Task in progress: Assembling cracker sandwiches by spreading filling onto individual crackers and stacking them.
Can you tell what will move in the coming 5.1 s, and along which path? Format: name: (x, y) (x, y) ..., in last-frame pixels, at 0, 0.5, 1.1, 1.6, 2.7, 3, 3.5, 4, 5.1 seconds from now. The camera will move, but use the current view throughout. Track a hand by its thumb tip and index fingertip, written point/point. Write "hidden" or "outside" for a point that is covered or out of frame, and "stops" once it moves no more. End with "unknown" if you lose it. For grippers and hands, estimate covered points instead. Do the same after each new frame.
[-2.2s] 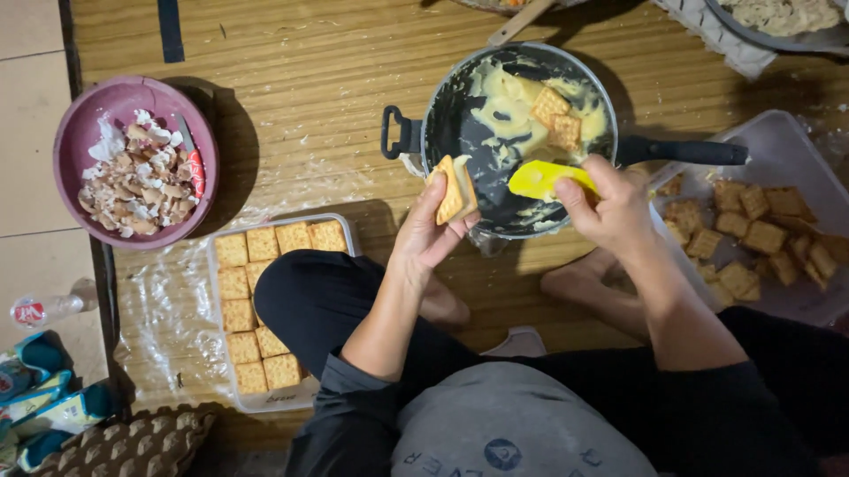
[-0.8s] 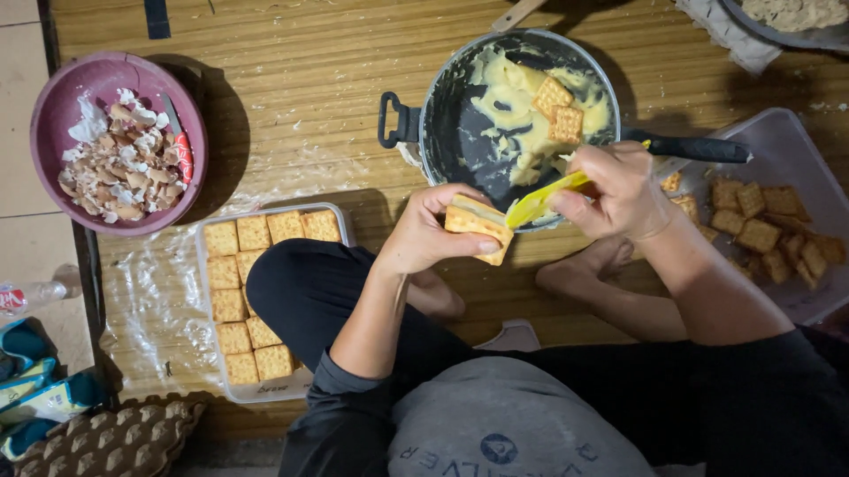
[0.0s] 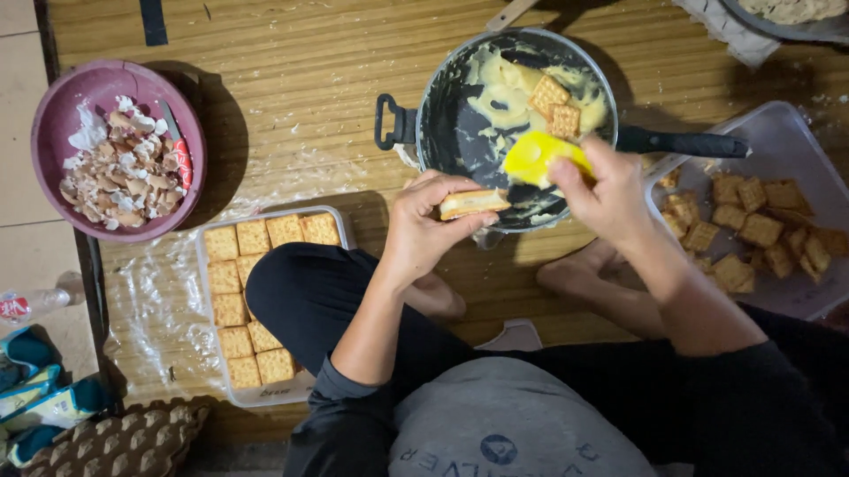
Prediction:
yellow spatula: (537, 158) (517, 164) (590, 202) (574, 178) (513, 186) (556, 155) (522, 181) (524, 188) (574, 194)
filled cracker sandwich: (474, 203) (477, 205) (460, 213) (443, 183) (464, 201) (472, 192) (477, 200) (477, 204) (423, 175)
left hand: (495, 222)/(482, 193) (496, 218)/(483, 192) (460, 216)/(456, 185) (435, 169)/(437, 169) (476, 198)/(469, 184) (491, 204)/(462, 182) (489, 202)/(478, 183) (490, 204)/(482, 187) (420, 170)/(420, 167)
right hand: (555, 164)/(567, 174) (535, 168)/(556, 174) (611, 205)/(622, 224) (608, 211)/(602, 190) (530, 208)/(556, 203) (572, 177)/(590, 187) (550, 201)/(571, 206) (553, 207)/(574, 210) (595, 204)/(601, 201)

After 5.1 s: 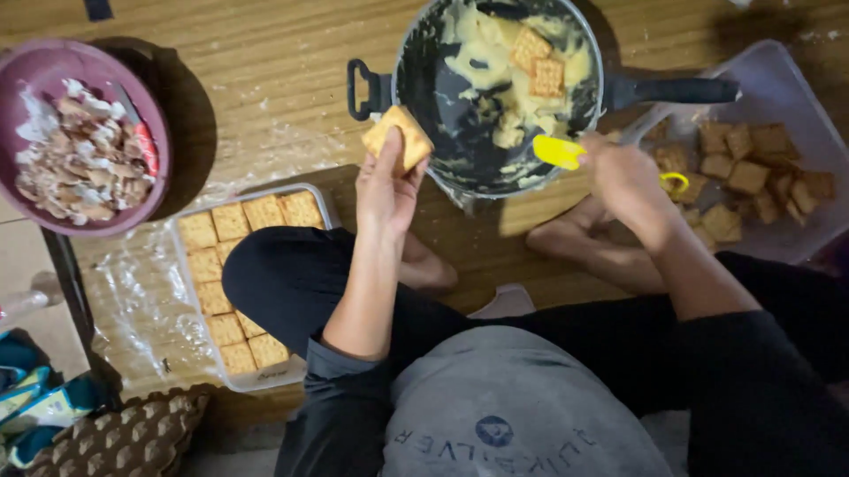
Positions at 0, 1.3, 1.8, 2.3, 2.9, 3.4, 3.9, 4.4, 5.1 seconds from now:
yellow spatula: (558, 151) (485, 118) (466, 152) (491, 123) (482, 147) (480, 134) (505, 116) (499, 124) (529, 128)
filled cracker sandwich: (398, 139) (431, 138) (423, 148) (439, 146) (437, 143) (440, 156) (451, 147) (445, 146) (450, 159)
left hand: (395, 134)/(395, 131) (449, 145)/(425, 122) (438, 155)/(421, 130) (446, 149)/(433, 133) (440, 149)/(433, 133) (447, 153)/(440, 136) (456, 155)/(445, 140) (453, 150)/(443, 131) (459, 170)/(433, 136)
right hand: (580, 160)/(587, 156) (517, 150)/(523, 152) (503, 161)/(499, 145) (514, 136)/(530, 144) (531, 150)/(546, 153) (501, 145)/(528, 146) (519, 127)/(538, 139) (516, 135)/(535, 150) (546, 133)/(562, 135)

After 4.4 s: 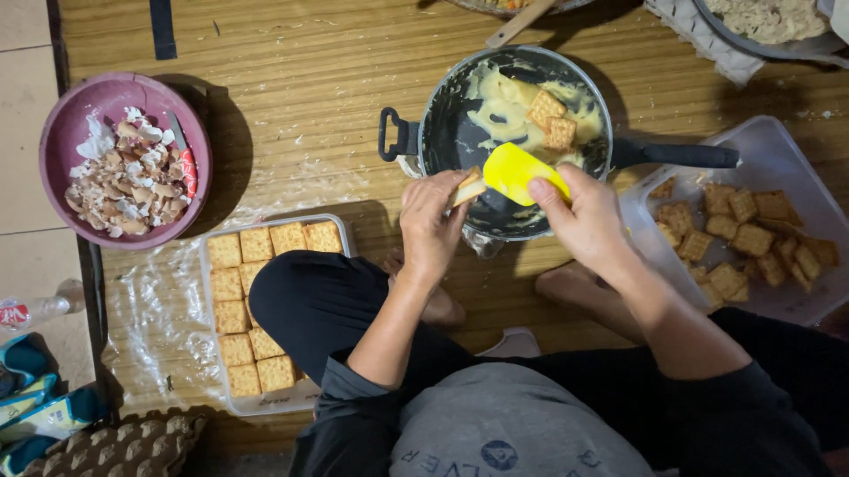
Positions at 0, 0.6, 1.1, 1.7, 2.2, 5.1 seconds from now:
yellow spatula: (519, 174) (543, 179) (534, 192) (530, 210) (530, 210) (582, 203)
filled cracker sandwich: (468, 189) (473, 200) (337, 241) (317, 351) (323, 338) hidden
left hand: (474, 193)/(467, 176) (480, 212)/(458, 180) (297, 261)/(310, 241) (304, 373)/(297, 390) (310, 357)/(310, 365) unknown
right hand: (533, 184)/(549, 198) (559, 184)/(574, 187) (554, 199)/(567, 189) unknown

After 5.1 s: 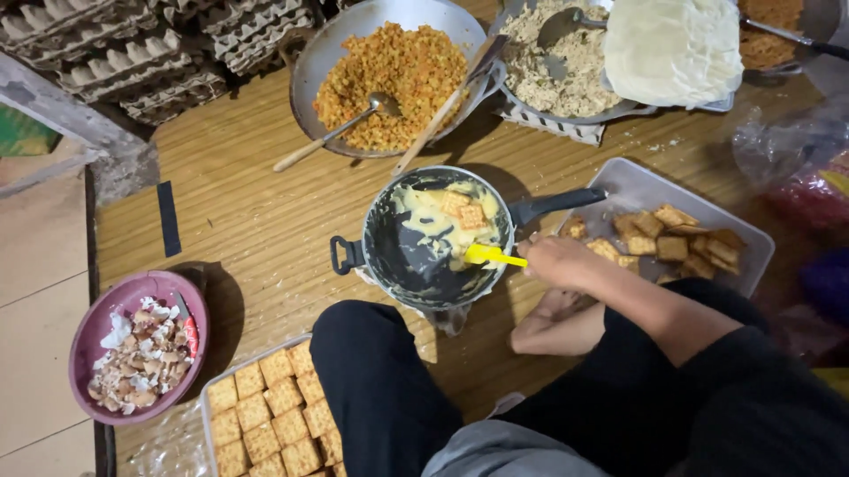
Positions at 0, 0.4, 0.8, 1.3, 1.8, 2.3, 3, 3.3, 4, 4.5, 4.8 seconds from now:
yellow spatula: (486, 254) (495, 254) (522, 258) (527, 260) (487, 257) (485, 255) (513, 245) (488, 230) (476, 224) (465, 232) (423, 241)
square cracker: (471, 216) (471, 216) (471, 216) (471, 216) (471, 216) (473, 213) (422, 246) (336, 270) (350, 263) (345, 262) (343, 266)
red and white plastic packet: hidden (144, 313) outside outside hidden hidden hidden hidden hidden hidden hidden
right hand: (523, 280)/(525, 258) (532, 298)/(534, 284) (548, 276)/(542, 276) (540, 304)/(536, 303) (519, 258)/(520, 254) (516, 272)/(513, 250) (490, 249)/(494, 255) (513, 222)/(515, 221) (494, 220)/(502, 220) (468, 237)/(484, 238) (433, 243)/(440, 251)

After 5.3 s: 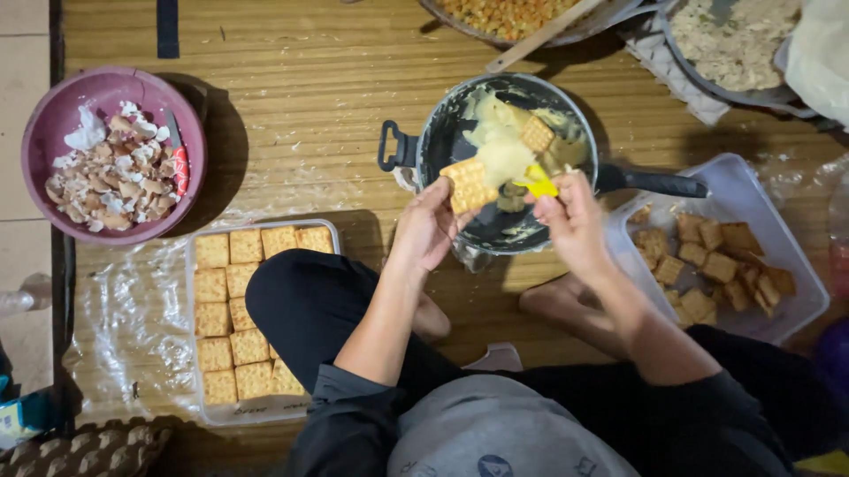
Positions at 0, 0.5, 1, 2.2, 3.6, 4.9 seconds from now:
yellow spatula: (533, 179) (496, 198) (542, 186) (527, 190) (484, 186) (480, 215)
square cracker: (468, 184) (467, 207) (454, 185) (401, 162) (442, 187) (444, 179)
left hand: (447, 179)/(463, 174) (453, 190)/(473, 189) (433, 182)/(451, 174) (375, 170)/(390, 159) (419, 181)/(437, 172) (424, 179)/(436, 178)
right hand: (544, 195)/(546, 190) (533, 215)/(524, 203) (581, 212)/(572, 202) (538, 190)/(555, 200) (514, 192)/(509, 182) (546, 156)/(550, 155)

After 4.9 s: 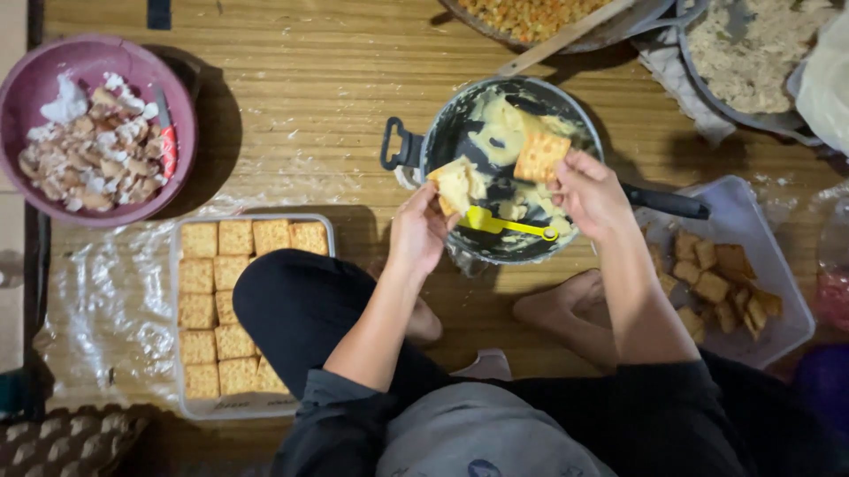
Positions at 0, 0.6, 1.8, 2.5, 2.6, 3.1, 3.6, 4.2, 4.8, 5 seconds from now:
yellow spatula: (486, 221) (486, 221) hidden hidden hidden (543, 237) (523, 179) (492, 204) (511, 197) (520, 192)
square cracker: (452, 186) (464, 189) (483, 203) (482, 205) (476, 203) (449, 192) (458, 193) (455, 210) (468, 209) (471, 206)
square cracker: (541, 156) (476, 203) (488, 218) (485, 221) (479, 217) (455, 203) (465, 204) (461, 217) (474, 215) (478, 211)
left hand: (430, 183)/(442, 183) (475, 206)/(468, 186) (495, 224)/(480, 198) (495, 231)/(479, 197) (488, 224)/(474, 201) (466, 204)/(454, 197) (484, 211)/(459, 195) (476, 214)/(464, 190) (486, 216)/(473, 196) (488, 217)/(476, 197)
right hand: (557, 166)/(561, 165) (499, 204)/(519, 182) (492, 226)/(498, 205) (492, 229)/(502, 209) (488, 232)/(497, 205) (501, 231)/(502, 226) (538, 208)/(540, 202) (518, 221)/(535, 222) (532, 212)/(551, 215) (539, 207)/(557, 211)

